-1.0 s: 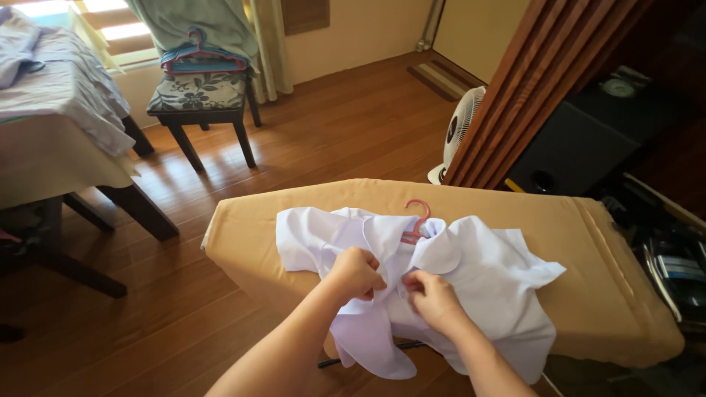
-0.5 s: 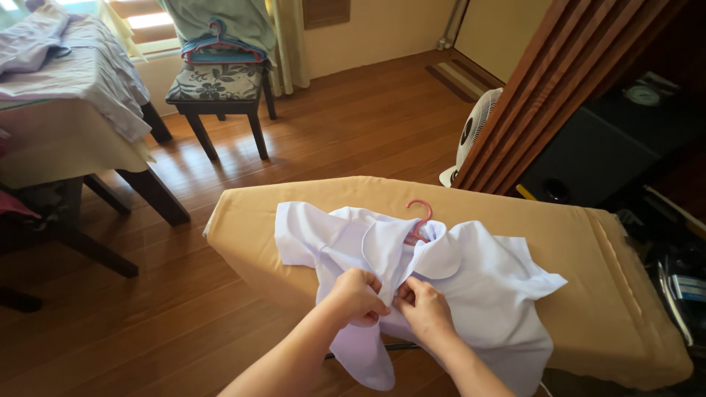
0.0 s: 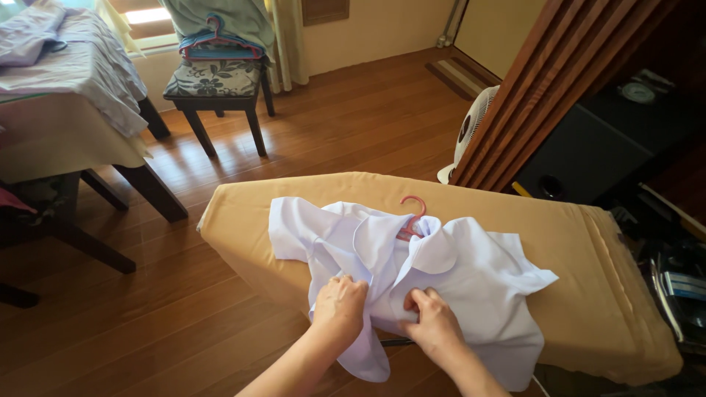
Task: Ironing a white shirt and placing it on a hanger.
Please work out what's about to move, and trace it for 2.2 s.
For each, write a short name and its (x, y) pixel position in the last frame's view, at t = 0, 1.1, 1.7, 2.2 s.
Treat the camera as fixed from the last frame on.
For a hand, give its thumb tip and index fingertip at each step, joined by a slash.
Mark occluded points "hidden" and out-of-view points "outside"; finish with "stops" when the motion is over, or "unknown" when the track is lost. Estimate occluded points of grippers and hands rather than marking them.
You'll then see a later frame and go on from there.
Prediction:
white short-sleeved shirt: (410, 281) (413, 291) (403, 290) (358, 283)
left hand: (350, 306)/(358, 298) (381, 315)/(369, 283) (376, 307)/(363, 308) (320, 281)/(328, 289)
right hand: (403, 324)/(409, 304) (403, 304)/(405, 293) (385, 312)/(393, 308) (347, 304)/(352, 305)

